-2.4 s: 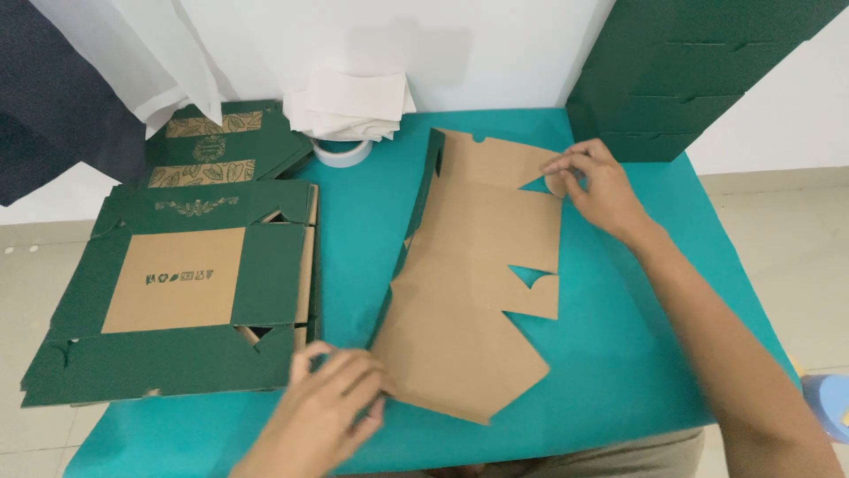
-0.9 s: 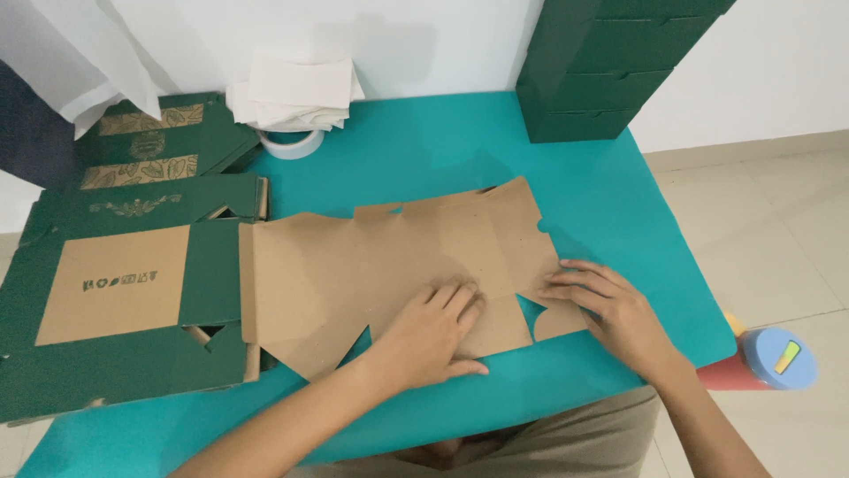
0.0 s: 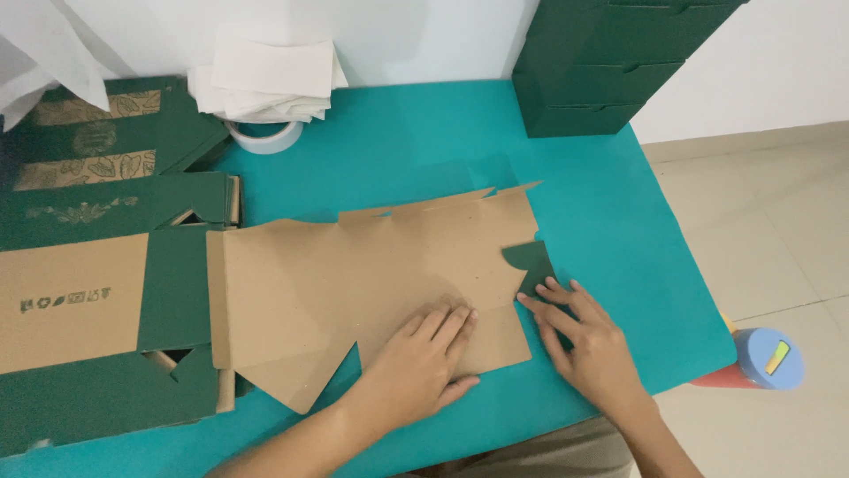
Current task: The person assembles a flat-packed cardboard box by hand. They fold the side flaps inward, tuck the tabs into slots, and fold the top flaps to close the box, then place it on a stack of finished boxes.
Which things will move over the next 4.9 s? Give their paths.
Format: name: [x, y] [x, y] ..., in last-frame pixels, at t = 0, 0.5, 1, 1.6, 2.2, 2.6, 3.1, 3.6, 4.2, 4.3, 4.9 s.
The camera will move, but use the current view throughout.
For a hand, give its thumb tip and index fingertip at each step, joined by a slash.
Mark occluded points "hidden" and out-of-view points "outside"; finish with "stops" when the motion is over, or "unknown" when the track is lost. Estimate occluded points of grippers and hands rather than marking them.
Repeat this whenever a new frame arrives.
green and brown cardboard box: [385, 285] [384, 286] [388, 287] [399, 305] [399, 307] [397, 309] [404, 309] [412, 320] [409, 319] [411, 319] [417, 317]
left hand: [480, 383]/[474, 316] [480, 381]/[474, 322] [419, 356]/[447, 326] [437, 337]/[425, 287] [473, 390]/[467, 331] [488, 403]/[472, 342] [446, 465]/[438, 376] [390, 389]/[381, 356] [463, 430]/[430, 376] [459, 430]/[428, 372] [430, 430]/[403, 379]
right hand: [539, 323]/[522, 297] [539, 319]/[533, 295] [552, 321]/[541, 293] [539, 367]/[551, 346] [509, 389]/[503, 347] [499, 404]/[498, 347] [487, 413]/[480, 355] [506, 389]/[495, 353] [460, 417]/[438, 378] [455, 421]/[438, 377] [447, 417]/[436, 375]

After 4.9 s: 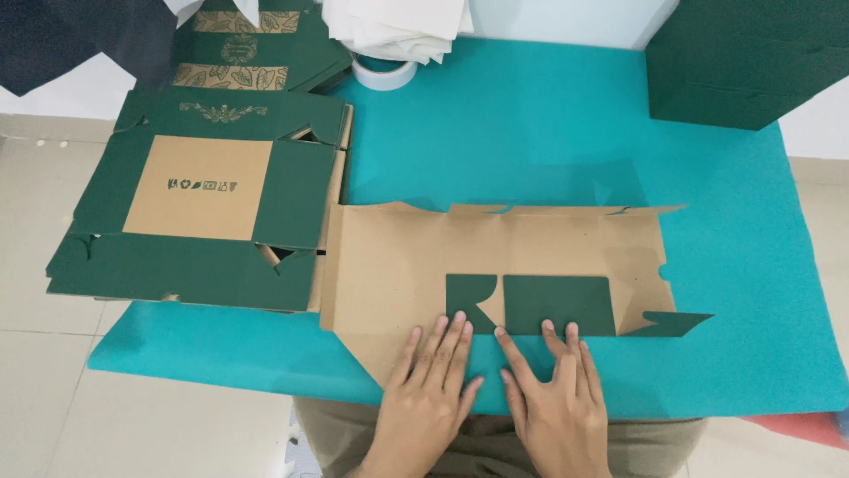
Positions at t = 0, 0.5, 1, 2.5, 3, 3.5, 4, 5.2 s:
green and brown cardboard box: [494, 271] [495, 270] [499, 270] [499, 270] [462, 252] [466, 248] [456, 244] [452, 242]
left hand: [485, 379]/[470, 325] [418, 379]/[423, 328] [419, 314]/[405, 288] [369, 333]/[366, 300] [301, 308]/[335, 294] [484, 277]/[458, 235] [498, 304]/[498, 296] [502, 308]/[501, 300]
right hand: [503, 373]/[501, 331] [506, 374]/[498, 330] [507, 372]/[500, 329] [512, 370]/[498, 329] [468, 363]/[461, 323] [646, 339]/[697, 318] [610, 310]/[612, 297] [617, 307]/[619, 301]

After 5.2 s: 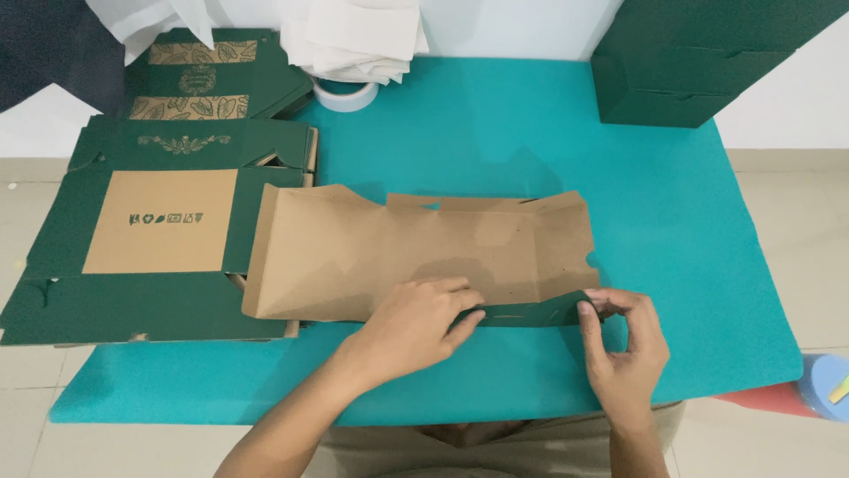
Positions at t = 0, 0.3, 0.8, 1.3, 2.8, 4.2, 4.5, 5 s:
green and brown cardboard box: [427, 255] [428, 255] [436, 260] [431, 260] [438, 266] [474, 258] [484, 258] [490, 258]
left hand: [481, 315]/[480, 307] [480, 309]/[477, 303] [499, 317]/[477, 322] [493, 319]/[475, 326] [418, 308]/[422, 287] [484, 345]/[494, 328] [496, 340]/[504, 317] [498, 336]/[514, 313]
right hand: [588, 302]/[590, 297] [585, 319]/[584, 313] [572, 313]/[567, 294] [561, 315]/[570, 311] [541, 319]/[526, 306] [528, 332]/[528, 325] stops

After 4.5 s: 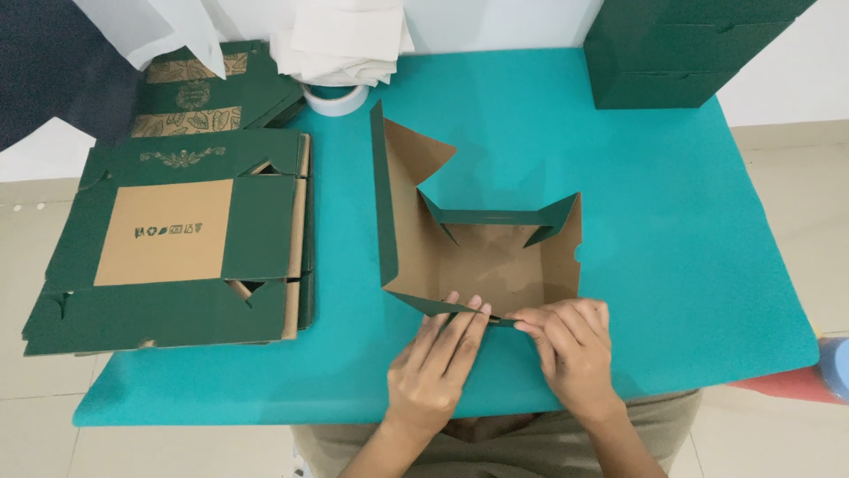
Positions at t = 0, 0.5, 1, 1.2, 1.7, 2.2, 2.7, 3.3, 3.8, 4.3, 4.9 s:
green and brown cardboard box: [467, 252] [473, 252] [494, 253] [485, 249] [481, 223] [528, 238] [524, 237] [504, 251] [500, 249] [524, 231] [540, 224]
left hand: [481, 334]/[487, 310] [483, 330]/[497, 307] [485, 339]/[494, 304] [487, 368]/[503, 333] [454, 318]/[421, 255] [418, 225]/[458, 196] [432, 325]/[423, 319] [402, 342]/[396, 348] [400, 346]/[393, 356] [459, 328]/[449, 334] [466, 300]/[455, 284]
right hand: [518, 325]/[515, 317] [520, 327]/[514, 321] [530, 326]/[525, 297] [614, 228]/[602, 187] [576, 325]/[576, 308] [455, 369]/[447, 337] [484, 320]/[474, 287] [485, 320]/[473, 285] [485, 320]/[471, 285] [489, 320]/[482, 279] [518, 320]/[507, 288]

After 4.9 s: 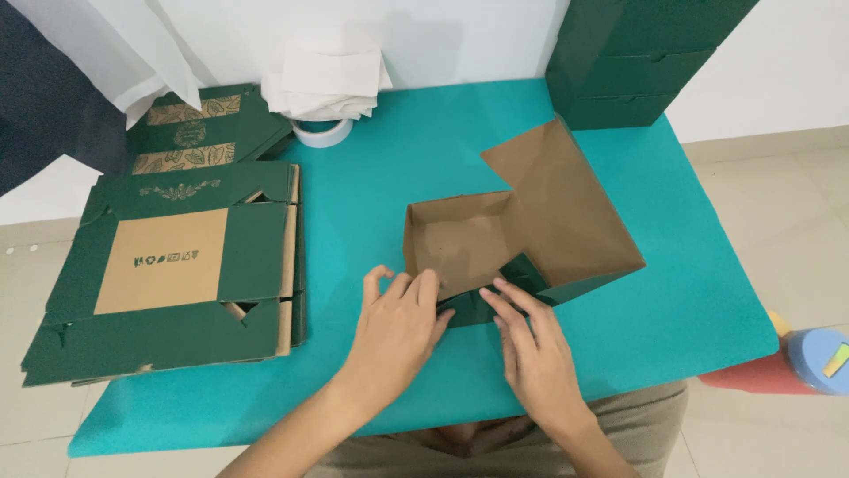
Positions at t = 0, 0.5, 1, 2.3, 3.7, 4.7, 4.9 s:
green and brown cardboard box: [511, 235] [527, 232] [534, 242] [513, 229] [503, 240] stops
left hand: [449, 309]/[437, 294] [459, 311]/[445, 311] [455, 308]/[444, 309] [469, 321]/[457, 312] [437, 336]/[433, 333] [449, 331]/[450, 325] [437, 323]/[449, 325]
right hand: [498, 325]/[484, 294] [537, 293]/[545, 255] [584, 315]/[584, 315] [527, 306]/[520, 300] [511, 318]/[499, 307] [512, 323]/[502, 317] [516, 321]/[501, 318]

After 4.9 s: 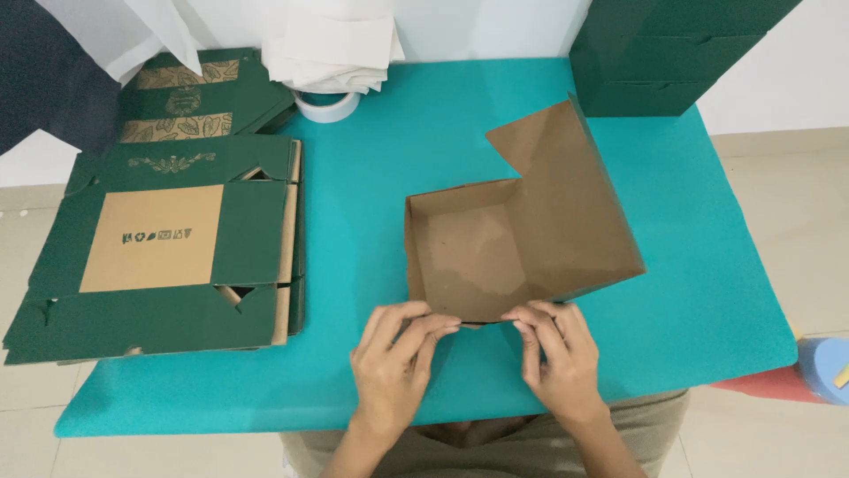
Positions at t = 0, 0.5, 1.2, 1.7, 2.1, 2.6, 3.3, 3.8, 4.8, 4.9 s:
green and brown cardboard box: [517, 232] [512, 229] [506, 232] [508, 233] [507, 233] [504, 230] [511, 228] [471, 258] [464, 268] [465, 267]
left hand: [443, 320]/[455, 321] [462, 326]/[465, 328] [443, 318]/[462, 332] [462, 322]/[451, 326] [467, 319]/[455, 319] [448, 325]/[446, 321] [465, 312]/[459, 336] [383, 303]/[362, 255] [369, 239]/[330, 181] [357, 237]/[354, 194]
right hand: [527, 320]/[509, 315] [523, 317]/[507, 310] [520, 318]/[507, 313] [521, 314]/[510, 308] [521, 320]/[507, 315] [514, 315]/[506, 307] [510, 320]/[500, 314] [528, 292]/[530, 292] [549, 228]/[591, 140] [561, 226]/[567, 167]

